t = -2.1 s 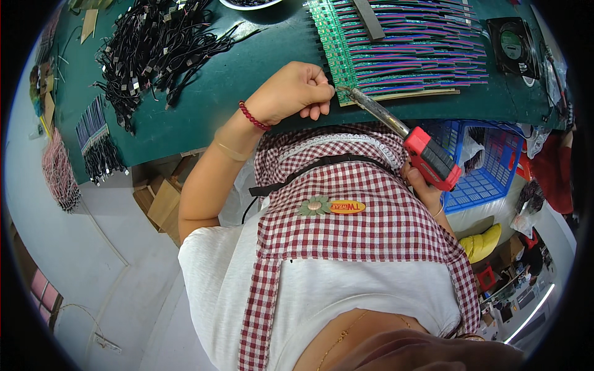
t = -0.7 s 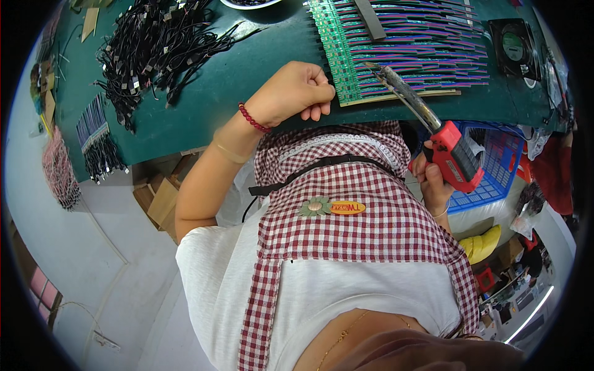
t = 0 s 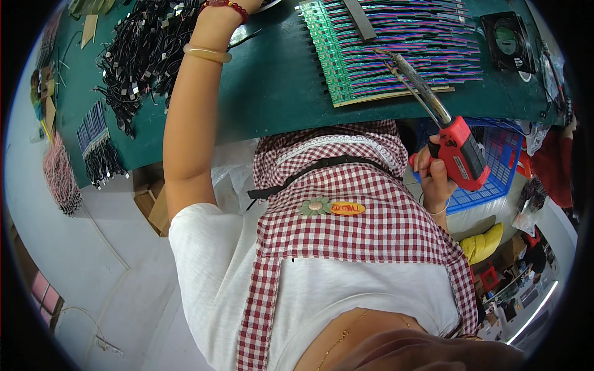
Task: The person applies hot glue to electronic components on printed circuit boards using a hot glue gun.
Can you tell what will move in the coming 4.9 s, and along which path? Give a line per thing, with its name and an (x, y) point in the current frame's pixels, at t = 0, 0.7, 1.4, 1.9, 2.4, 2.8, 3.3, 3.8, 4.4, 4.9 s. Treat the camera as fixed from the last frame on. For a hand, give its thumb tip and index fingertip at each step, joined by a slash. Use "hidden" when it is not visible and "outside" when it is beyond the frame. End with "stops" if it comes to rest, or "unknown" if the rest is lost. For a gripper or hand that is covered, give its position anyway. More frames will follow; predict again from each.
red soldering gun: (455, 141) (417, 83) (391, 101) (404, 107) (425, 148) (421, 153) (420, 157) (420, 153) (423, 154) (421, 149)
left hand: outside (357, 125)/(355, 112) (348, 141)/(350, 133) (325, 113)/(324, 117) (329, 101)/(324, 107) stops
right hand: (437, 162)/(433, 133) (384, 123)/(392, 89) (363, 140)/(364, 123) (378, 141)/(382, 131) (415, 172)/(410, 153) (408, 178)/(406, 168) (404, 180)/(404, 172) (407, 176)/(406, 169) (407, 181)/(405, 172) (411, 174)/(408, 163)

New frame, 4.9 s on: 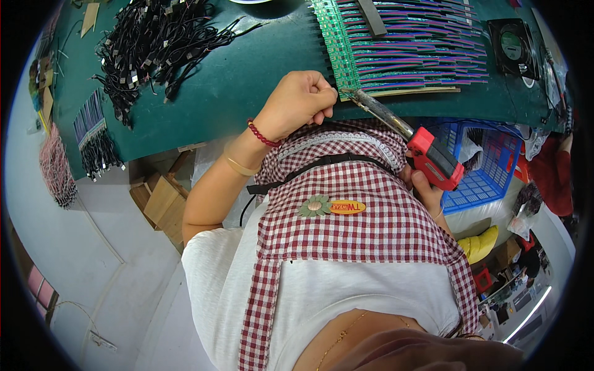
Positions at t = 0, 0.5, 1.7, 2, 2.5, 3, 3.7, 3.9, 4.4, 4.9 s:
red soldering gun: (424, 148) (432, 147) (469, 97) (470, 79) (485, 72) (483, 74) (481, 83) (476, 79) (484, 91) (477, 87)
large bunch of black USB cables: hidden hidden (189, 4) (194, 8) (212, 23) (222, 16) (221, 32) (224, 20) (214, 20) (178, 37)
right hand: (413, 173)/(410, 161) (422, 172)/(416, 149) (465, 117)/(446, 93) (463, 104)/(444, 80) (476, 94)/(457, 69) (473, 95)/(456, 70) (471, 103)/(455, 78) (467, 100)/(450, 76) (474, 109)/(458, 85) (465, 107)/(449, 82)

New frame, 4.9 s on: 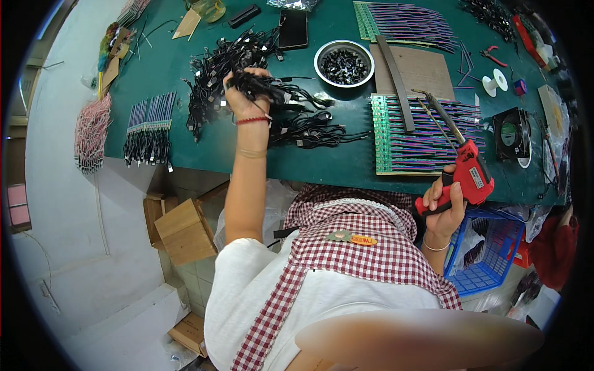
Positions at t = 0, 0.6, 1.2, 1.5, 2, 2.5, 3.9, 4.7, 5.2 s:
red soldering gun: (469, 167) (469, 167) (468, 167) (445, 147) (431, 140) (439, 146) (425, 145) (432, 137) (449, 156)
large bunch of black USB cables: (267, 89) (296, 102) stops
black USB cable: hidden hidden (308, 130) (358, 141) (372, 163) (379, 175) (368, 164) (376, 165) (367, 104)
left hand: (229, 73)/(241, 73) (236, 115)/(226, 102) (307, 133)/(307, 112) (349, 146)/(348, 137) (359, 171)/(356, 161) (388, 177)/(387, 169) (382, 166)/(378, 169) (388, 163)/(388, 158) (374, 101)/(370, 101)
right hand: (459, 182)/(449, 166) (459, 180)/(449, 164) (460, 182)/(451, 166) (417, 169)/(425, 146) (400, 158)/(410, 143) (407, 171)/(411, 160) (397, 167)/(404, 154) (405, 155)/(409, 145) (431, 173)/(433, 171)

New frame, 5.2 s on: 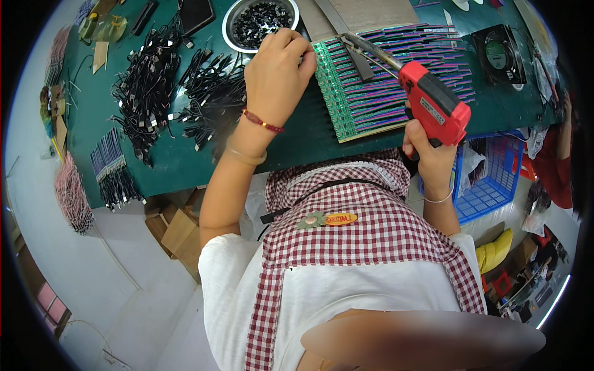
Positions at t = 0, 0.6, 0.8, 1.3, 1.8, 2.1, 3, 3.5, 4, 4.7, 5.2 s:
red soldering gun: (427, 96) (411, 100) (412, 105) (422, 113) (416, 115) (430, 114) (466, 123) (561, 175) (541, 122) (543, 141) (535, 128)
black USB cable: (303, 59) hidden hidden hidden hidden hidden hidden hidden hidden (270, 53) (270, 53)
left hand: (310, 52)/(305, 54) (313, 50)/(307, 50) (315, 50)/(308, 51) (318, 53)/(310, 54) (317, 52)/(311, 54) (318, 52)/(310, 54) (316, 50)/(309, 53) (310, 50)/(303, 52) (297, 51)/(294, 47) (273, 100)/(271, 87) (285, 85)/(282, 80)
right hand: (408, 123)/(410, 117) (394, 126)/(400, 120) (394, 132)/(401, 121) (405, 138)/(406, 121) (401, 140)/(404, 130) (411, 138)/(412, 122) (444, 138)/(442, 118) (551, 176)/(549, 155) (530, 115)/(526, 120) (531, 138)/(529, 123) (518, 133)/(511, 106)

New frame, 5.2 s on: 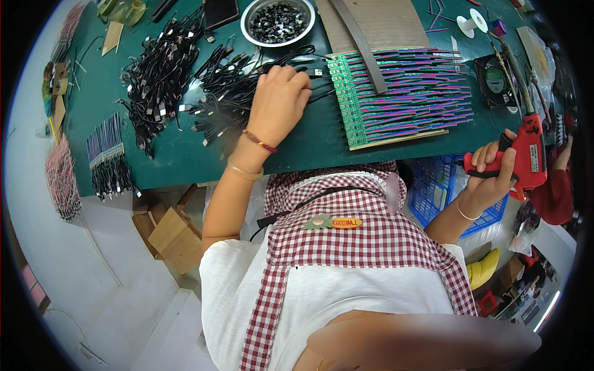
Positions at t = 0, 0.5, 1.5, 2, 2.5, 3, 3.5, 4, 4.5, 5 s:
red soldering gun: (526, 148) (465, 97) (413, 75) (434, 76) (411, 86) (412, 87) (408, 81) (438, 91) (417, 119) (415, 121)
black USB cable: (311, 91) (301, 81) (331, 110) (341, 114) (336, 118) (338, 121) (341, 118) (322, 78) (332, 66) (333, 65)
left hand: (304, 91)/(302, 86) (315, 80)/(311, 67) (344, 106)/(341, 106) (358, 110)/(353, 112) (352, 114)/(350, 125) (360, 120)/(356, 125) (356, 111)/(352, 109) (332, 74)/(331, 71) (331, 65)/(324, 63) (330, 64)/(324, 65)
right hand: (511, 152)/(507, 129) (436, 115)/(440, 93) (380, 104)/(384, 94) (388, 98)/(392, 91) (373, 115)/(380, 95) (375, 116)/(380, 102) (375, 112)/(379, 100) (407, 114)/(413, 96) (401, 141)/(404, 128) (398, 143)/(403, 131)

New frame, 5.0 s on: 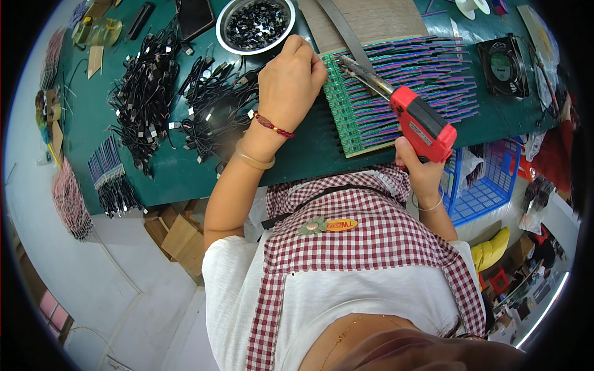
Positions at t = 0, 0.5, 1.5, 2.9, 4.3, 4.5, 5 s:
red soldering gun: (416, 116) (414, 117) (421, 121) (429, 122) (404, 96) (404, 101) (399, 89)
black USB cable: (320, 63) (322, 64) (321, 63) (312, 64) (284, 82) stops
left hand: (317, 61)/(310, 64) (318, 62)/(311, 64) (317, 62)/(311, 64) (310, 63)/(306, 57) (341, 126)/(338, 135) (346, 134)/(343, 136) (344, 130)/(343, 125)
right hand: (399, 142)/(404, 128) (398, 142)/(402, 130) (398, 148)/(407, 134) (409, 144)/(413, 126) (364, 132)/(367, 116) (365, 135)/(367, 119) (366, 130)/(368, 114)

